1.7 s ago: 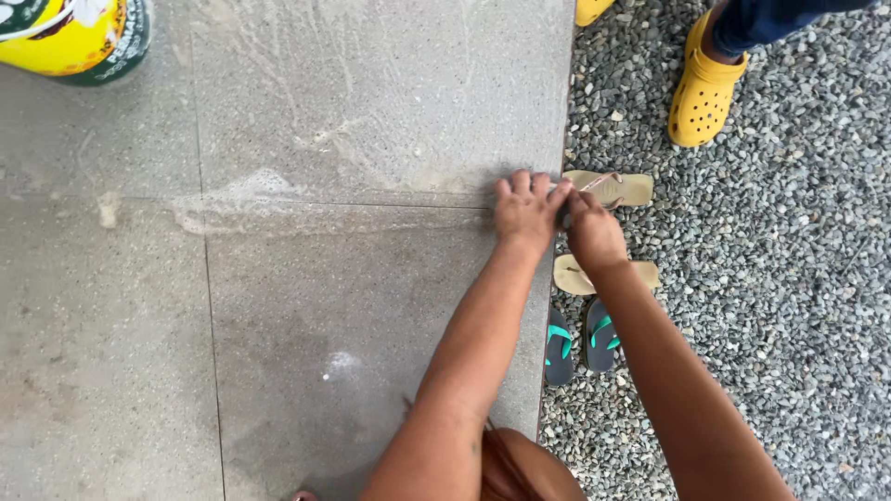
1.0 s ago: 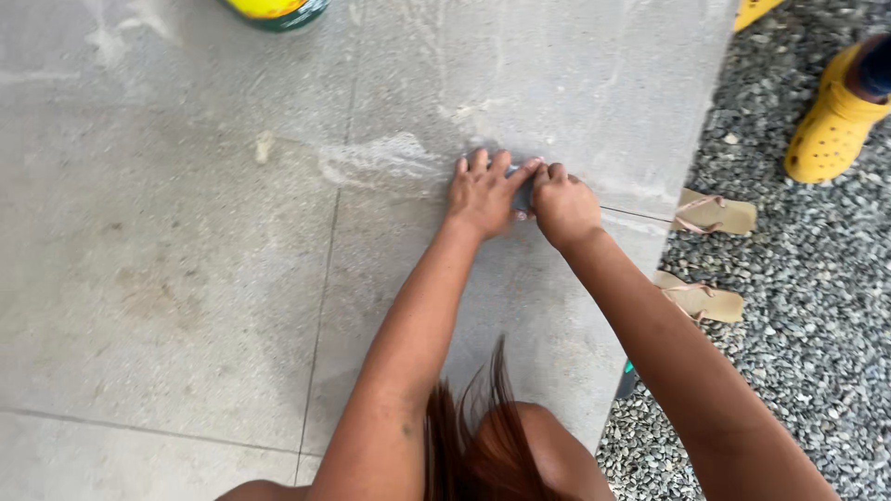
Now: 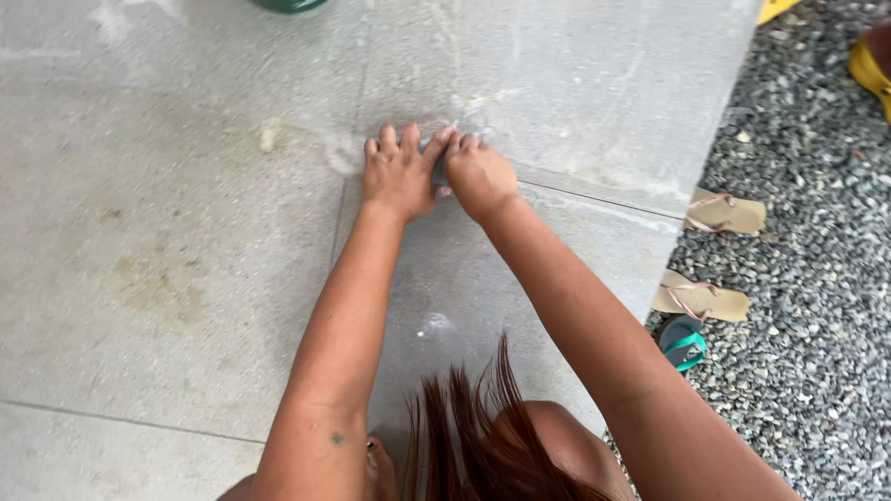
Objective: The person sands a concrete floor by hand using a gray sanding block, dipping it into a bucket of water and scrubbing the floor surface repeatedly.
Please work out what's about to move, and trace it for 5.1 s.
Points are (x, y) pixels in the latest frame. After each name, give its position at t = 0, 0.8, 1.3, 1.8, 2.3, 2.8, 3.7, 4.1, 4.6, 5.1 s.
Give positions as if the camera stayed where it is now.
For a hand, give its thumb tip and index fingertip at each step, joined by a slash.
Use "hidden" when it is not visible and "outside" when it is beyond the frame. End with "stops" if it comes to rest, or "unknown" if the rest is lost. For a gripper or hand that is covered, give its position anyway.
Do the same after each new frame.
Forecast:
gray scrubbing block with handle: (440, 167) (664, 212) (648, 318) (675, 266) (669, 246) (600, 346) (610, 265) (567, 309) (576, 197) (552, 322)
left hand: (451, 191)/(450, 132) (658, 230)/(686, 188) (644, 337)/(668, 296) (673, 266)/(693, 237) (667, 250)/(687, 221) (595, 366)/(606, 322) (603, 273)/(616, 243) (550, 326)/(572, 279) (578, 218)/(580, 165) (548, 327)/(555, 294)
right hand: (469, 159)/(464, 139) (672, 221)/(681, 193) (660, 323)/(662, 298) (674, 269)/(683, 242) (658, 263)/(685, 225) (591, 367)/(611, 334) (603, 278)/(617, 246) (574, 308)/(577, 281) (583, 217)/(592, 175) (559, 326)/(568, 298)

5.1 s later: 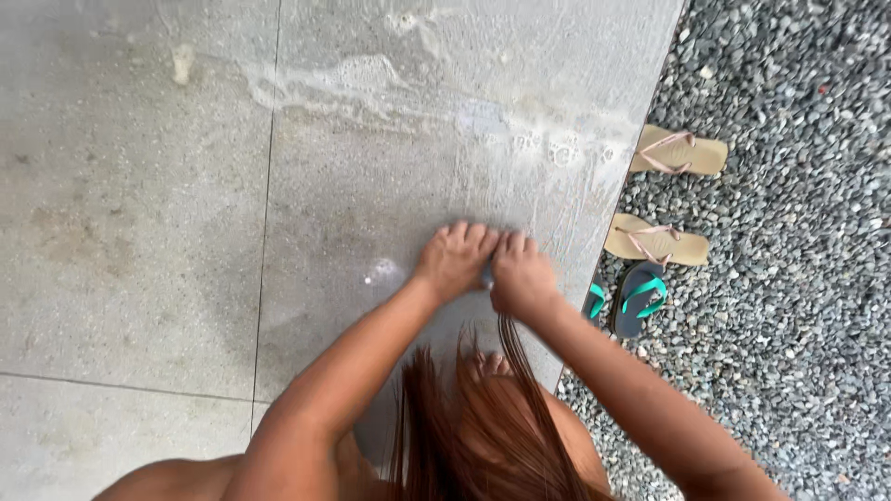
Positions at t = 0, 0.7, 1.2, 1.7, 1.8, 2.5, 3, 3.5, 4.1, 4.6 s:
gray scrubbing block with handle: (490, 264) (453, 129) (447, 248) (405, 179) (393, 146) (388, 98) (406, 235) (359, 73) (357, 235) (299, 100)
left hand: (486, 270)/(491, 235) (459, 155)/(450, 96) (446, 267)/(442, 222) (317, 226)/(268, 194) (310, 230)/(261, 203) (294, 227)/(249, 200) (304, 219)/(256, 193) (303, 220)/(256, 193) (295, 222)/(253, 194) (288, 223)/(253, 195)
right hand: (498, 269)/(506, 239) (469, 157)/(469, 99) (457, 245)/(458, 218) (421, 209)/(411, 143) (409, 183)/(397, 107) (395, 132)/(387, 57) (422, 243)/(404, 202) (376, 108)/(335, 40) (373, 254)/(326, 208) (314, 136)/(266, 70)

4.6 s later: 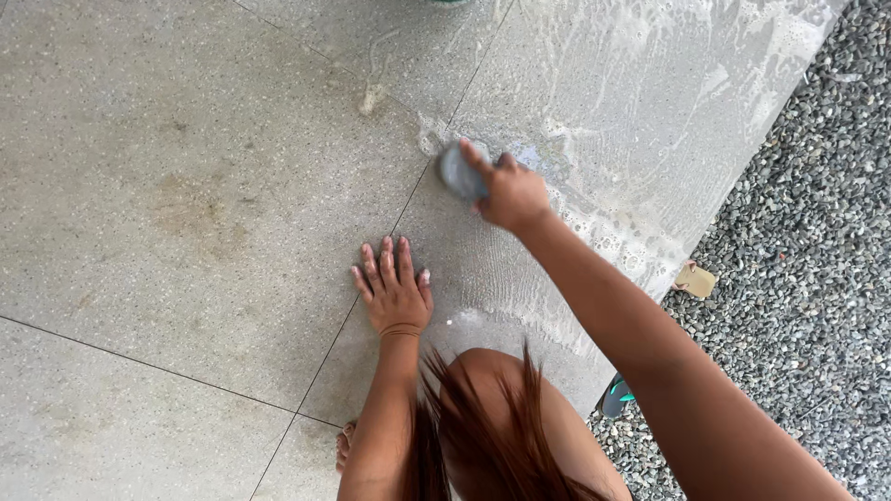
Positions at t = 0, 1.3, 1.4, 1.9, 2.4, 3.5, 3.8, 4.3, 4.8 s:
gray scrubbing block with handle: (477, 177) (467, 154) (465, 154) (407, 274) (468, 144) (470, 150) (468, 152) (426, 210) (423, 253)
left hand: (426, 271)/(404, 239) (383, 293)/(338, 277) (383, 294)/(338, 277) (372, 294)/(334, 276) (370, 293)/(334, 277) (370, 298)/(335, 280) (366, 299)/(333, 278) (367, 302)/(338, 281) (370, 304)/(338, 285)
right hand: (476, 207)/(462, 147) (456, 189)/(454, 118) (454, 192)/(451, 122) (411, 307)/(387, 246) (454, 179)/(454, 104) (458, 188)/(451, 118) (455, 187)/(451, 114) (430, 243)/(411, 176) (426, 286)/(408, 221)

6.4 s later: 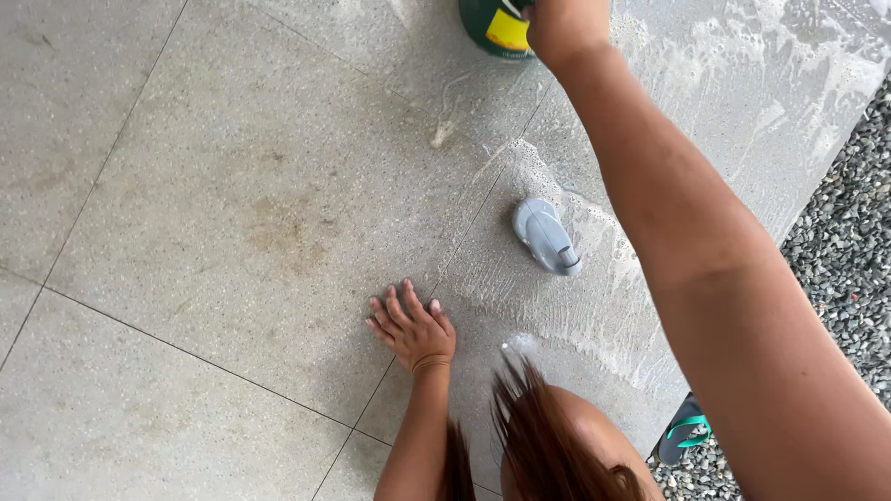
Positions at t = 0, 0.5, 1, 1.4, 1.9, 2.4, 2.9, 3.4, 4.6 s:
gray scrubbing block with handle: (546, 237) (546, 237) (546, 237) (546, 237) (546, 237) (536, 240) (507, 310) (512, 332) (500, 371)
green and yellow paint bucket: hidden (417, 93) (365, 163) (370, 176) stops
left hand: (432, 303)/(406, 285) (429, 301)/(403, 282) (425, 299)/(403, 276) (444, 312)/(419, 287) (445, 300)/(422, 279) (531, 275)/(557, 235) (522, 334)/(519, 293) (527, 355)/(525, 316) (513, 392)/(514, 354)

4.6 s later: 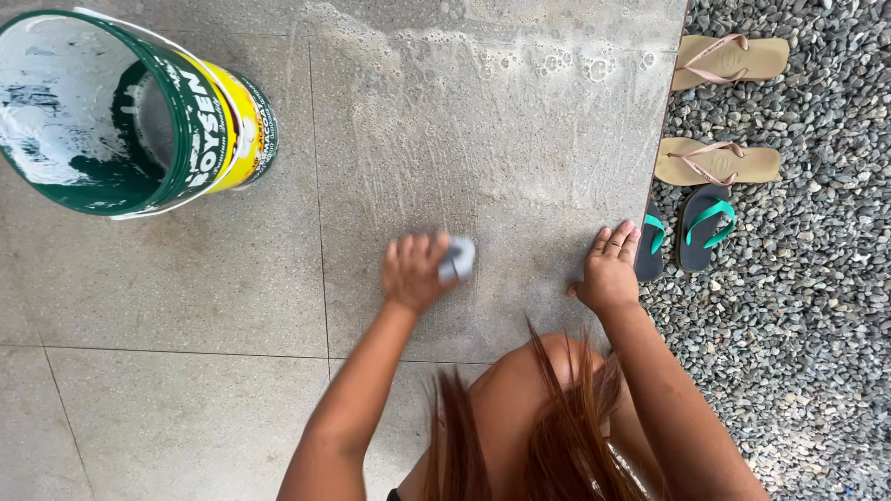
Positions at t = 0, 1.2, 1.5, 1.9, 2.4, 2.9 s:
gray scrubbing block with handle: (439, 259) (368, 215) (338, 123) (376, 345) (368, 206) (369, 123)
left hand: (461, 274)/(443, 236) (402, 218)/(367, 191) (374, 134)/(328, 105) (397, 342)/(373, 317) (396, 211)/(367, 187) (404, 143)/(371, 110)
right hand: (572, 296)/(609, 231) (560, 291)/(611, 224) (561, 289)/(614, 223) (558, 294)/(612, 228) (560, 295)/(612, 228) (555, 264)/(578, 212)

